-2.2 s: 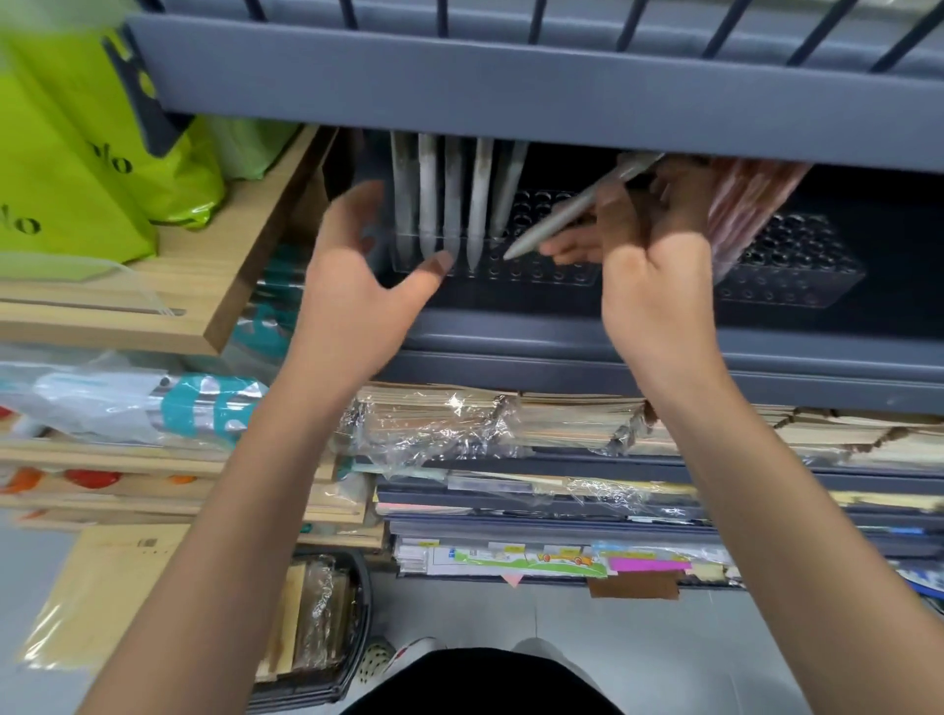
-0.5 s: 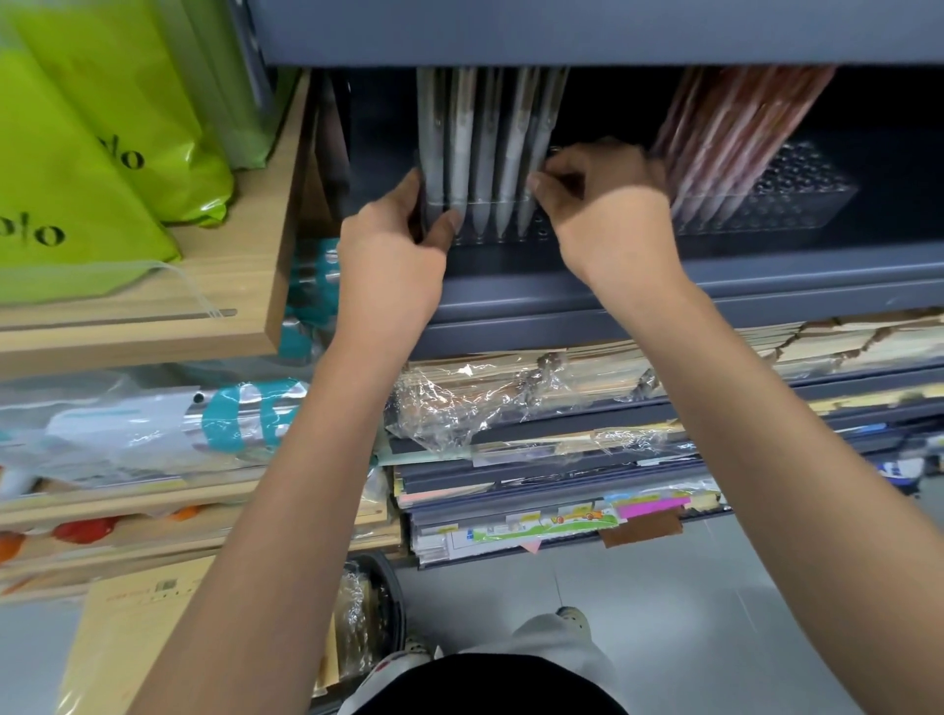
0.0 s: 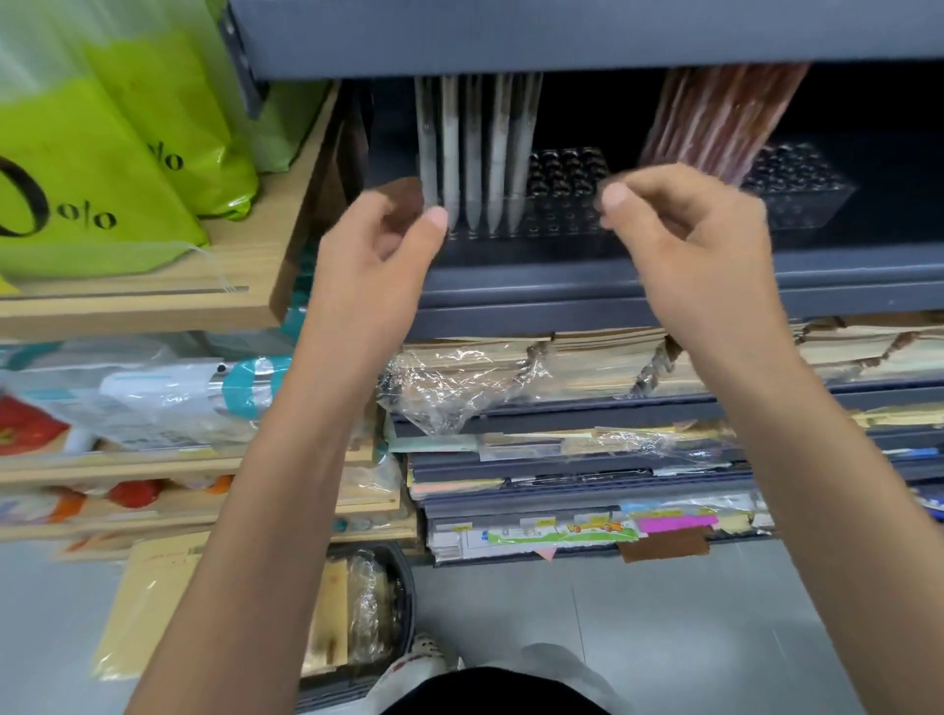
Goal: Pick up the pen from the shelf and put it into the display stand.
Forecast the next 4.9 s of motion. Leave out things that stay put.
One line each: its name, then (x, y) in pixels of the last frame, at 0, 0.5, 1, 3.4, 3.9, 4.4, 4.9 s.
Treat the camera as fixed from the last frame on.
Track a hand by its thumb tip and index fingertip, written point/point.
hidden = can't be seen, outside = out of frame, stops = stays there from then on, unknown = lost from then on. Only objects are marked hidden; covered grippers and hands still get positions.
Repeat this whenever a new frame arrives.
left hand: (440, 206)/(438, 200) (526, 602)/(533, 607) (631, 661)/(641, 662) outside outside outside outside
right hand: (617, 184)/(595, 185) (765, 664)/(753, 665) outside outside outside outside outside

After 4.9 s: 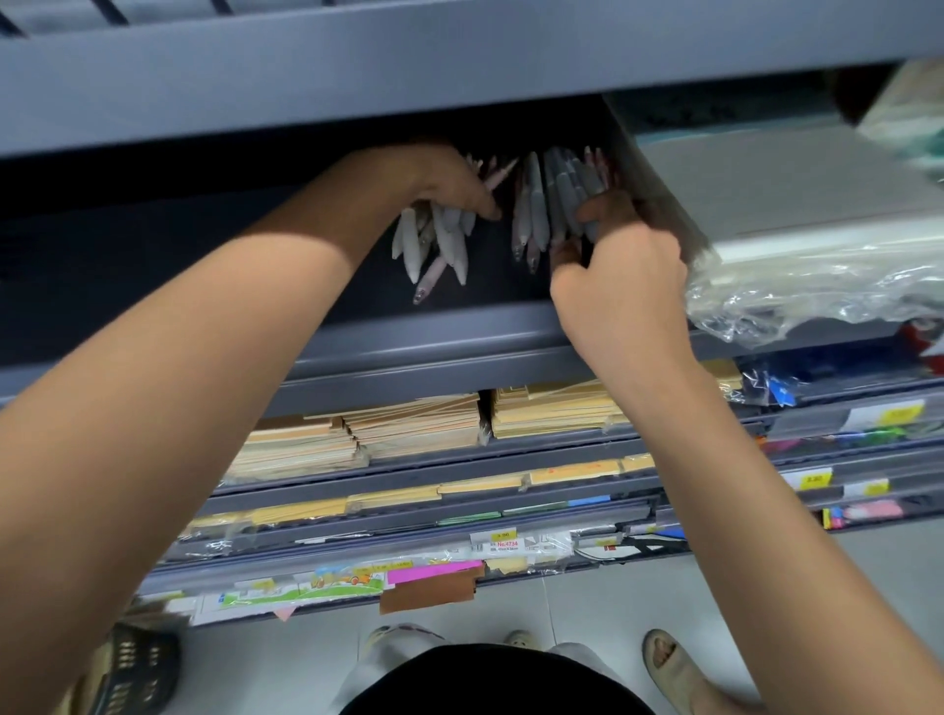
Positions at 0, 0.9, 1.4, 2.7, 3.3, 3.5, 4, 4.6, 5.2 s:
bunch of gray and pink pens: (438, 231) (420, 228) (386, 222) (177, 348) outside outside outside outside outside
pink pen: hidden hidden hidden (443, 211) outside outside outside outside outside
pink pen: hidden hidden hidden (189, 274) outside outside outside outside outside
left hand: (499, 216)/(456, 223) (453, 231)/(433, 243) (421, 220)/(402, 241) (229, 333)/(227, 325) outside outside outside outside outside
right hand: (584, 249)/(590, 212) (569, 253)/(567, 206) (535, 171)/(513, 178) (443, 236)/(435, 254) outside outside outside outside outside

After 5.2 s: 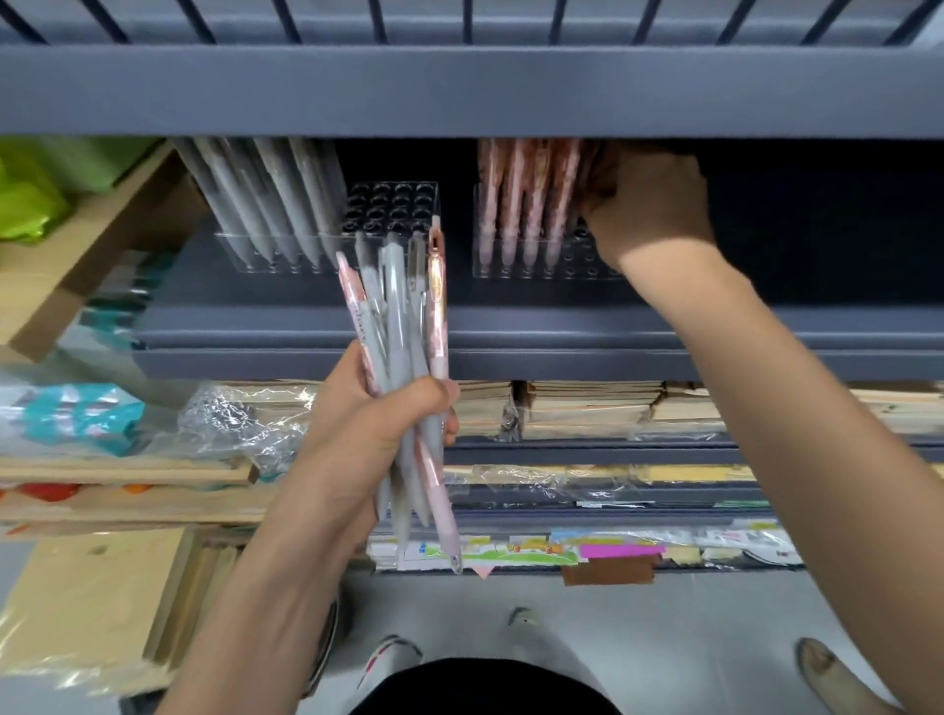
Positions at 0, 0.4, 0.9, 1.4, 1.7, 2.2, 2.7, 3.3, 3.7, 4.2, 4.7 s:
bunch of gray and pink pens: (404, 380) (437, 387) (507, 394) (471, 398) (466, 395) (441, 391) (420, 402) (431, 400) (423, 404) (421, 396) (431, 387)
pink pen: (438, 317) (477, 320) (603, 324) (676, 176) (611, 188) (589, 199) (580, 204) (572, 201) stops
gray pen: hidden hidden hidden hidden hidden hidden hidden hidden (452, 345) (503, 352) (679, 256)
left hand: (456, 397)/(439, 355) (492, 404)/(469, 360) (562, 391)/(530, 363) (522, 393)/(493, 369) (517, 393)/(488, 368) (497, 390)/(471, 365) (478, 403)/(452, 371) (483, 415)/(464, 381) (477, 419)/(460, 382) (459, 399)/(463, 368) (483, 391)/(464, 362)
right hand: (605, 185)/(605, 194) (591, 214)/(585, 242) (591, 306)/(581, 318) (699, 161)/(714, 147) (612, 156)/(613, 182) (589, 150)/(599, 173) (583, 156)/(588, 174) (435, 283)/(446, 293) (460, 279)/(476, 299) (531, 291)/(524, 292) (754, 210)/(743, 212)

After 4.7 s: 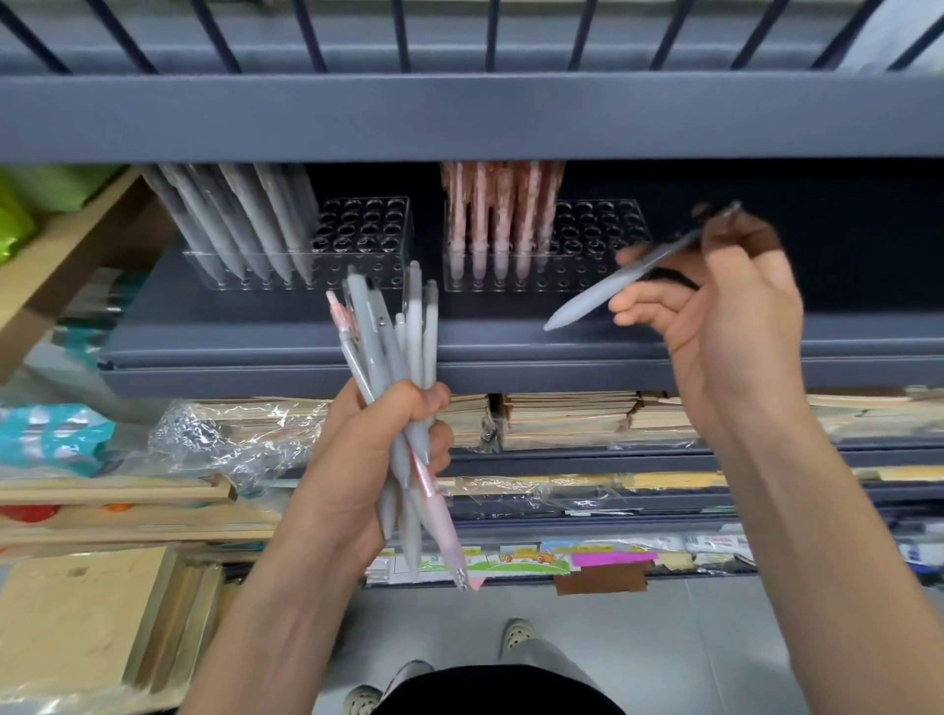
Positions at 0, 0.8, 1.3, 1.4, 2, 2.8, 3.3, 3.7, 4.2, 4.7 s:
bunch of gray and pink pens: (395, 404) (223, 442) (118, 469) (116, 471) (66, 496) (116, 496) (203, 458) (212, 456) (193, 445) (157, 451)
gray pen: (639, 270) (425, 203) (345, 169) (340, 164) (343, 172) (293, 187) stops
white pen: hidden hidden hidden hidden hidden (134, 421) (291, 378) (285, 380) (245, 420) (387, 296)
light gray pen: hidden hidden hidden hidden hidden hidden hidden hidden (187, 375) (150, 387)
left hand: (445, 407)/(432, 377) (268, 442)/(269, 406) (159, 479)/(181, 433) (150, 484)/(180, 435) (85, 513)/(144, 457) (140, 527)/(191, 483) (230, 464)/(276, 438) (245, 430)/(252, 411) (220, 409)/(222, 390) (183, 421)/(172, 407)
right hand: (709, 224)/(699, 227) (408, 200)/(384, 188) (340, 185)/(337, 167) (331, 176)/(341, 162) (334, 172)/(351, 156) (221, 345)/(229, 356) (297, 315)/(305, 316) (314, 331)/(323, 310) (296, 402)/(308, 362) (429, 231)/(419, 235)

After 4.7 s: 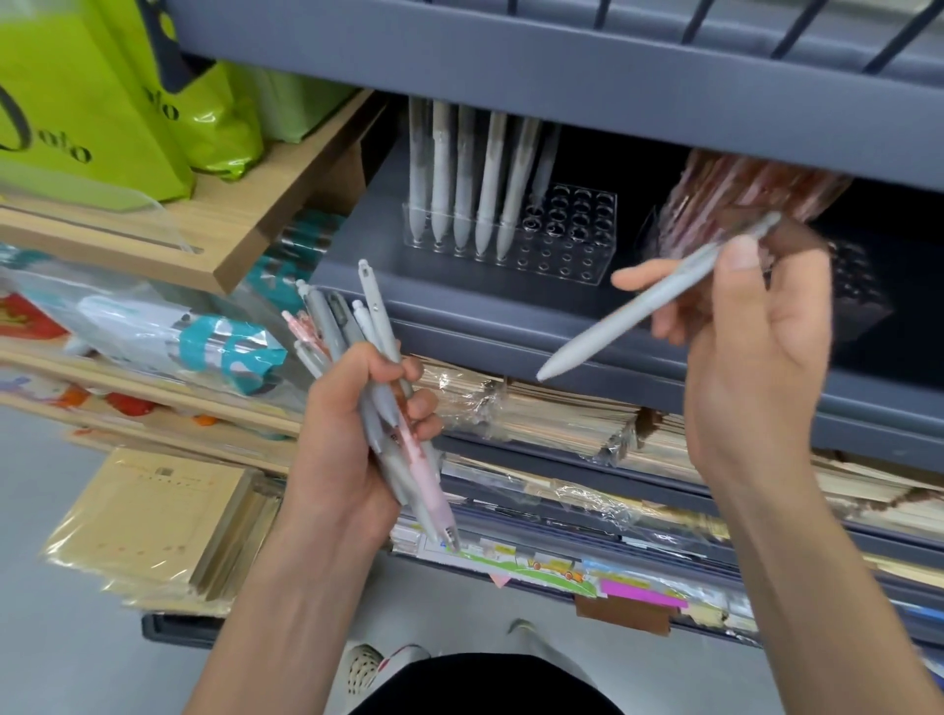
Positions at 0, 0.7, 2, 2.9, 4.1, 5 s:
bunch of gray and pink pens: (378, 395) (343, 399) (357, 408) (416, 389) (335, 413) (362, 433)
white pen: (655, 298) (620, 166) (549, 165) (557, 175) hidden hidden
light gray pen: (383, 332) (360, 335) (385, 345) (552, 324) (549, 174) (520, 175)
left hand: (407, 372)/(394, 356) (386, 391)/(380, 373) (400, 409)/(398, 391) (462, 382)/(465, 343) (375, 403)/(371, 369) (409, 466)/(421, 427)
right hand: (734, 241)/(725, 244) (620, 171)/(614, 165) (541, 168)/(557, 163) (584, 282)/(573, 295) (546, 168)/(557, 171) (482, 257)/(473, 274)

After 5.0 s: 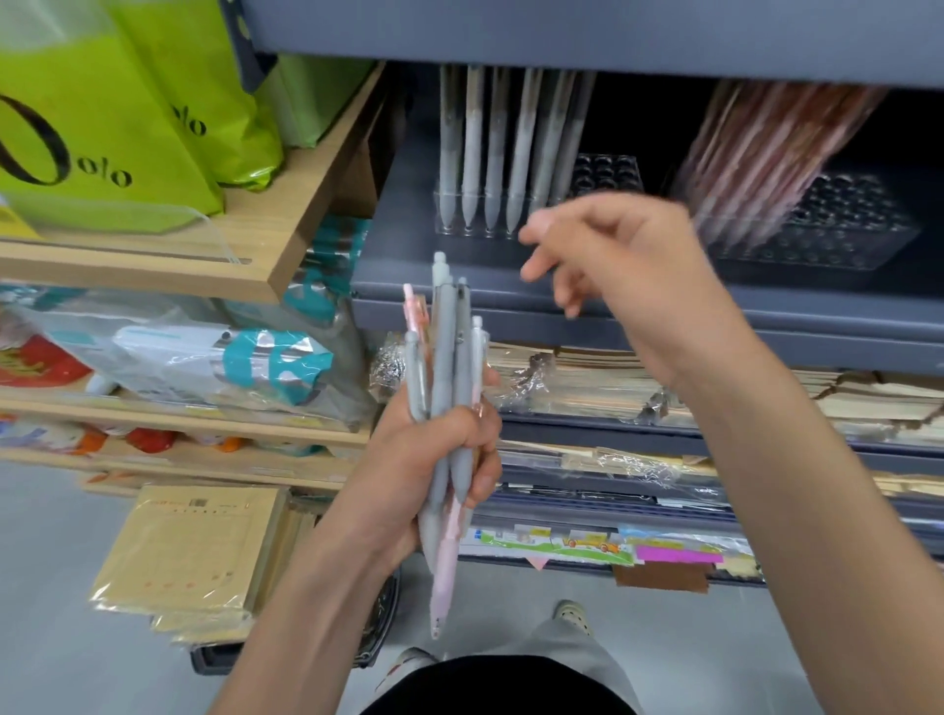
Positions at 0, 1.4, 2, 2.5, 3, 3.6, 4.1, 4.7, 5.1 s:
bunch of gray and pink pens: (444, 413) (529, 402) (518, 411) (450, 435) (413, 458) (449, 434) (464, 460) (525, 421) (584, 417)
light gray pen: (443, 354) (557, 285) (573, 246) (631, 132) (577, 146) (566, 160) (568, 153) (585, 156) (585, 156)
left hand: (496, 438)/(499, 400) (585, 408)/(572, 378) (570, 416)/(565, 383) (497, 450)/(497, 414) (456, 471)/(459, 433) (499, 440)/(497, 400) (518, 460)/(502, 424) (577, 434)/(567, 391) (639, 439)/(626, 397)
right hand: (537, 226)/(528, 245) (556, 237)/(558, 193) (560, 262)/(543, 253) (631, 150)/(631, 129) (576, 153)/(594, 145) (563, 166)/(578, 165) (560, 166)/(572, 161) (586, 272)/(581, 288) (615, 319)/(606, 333)

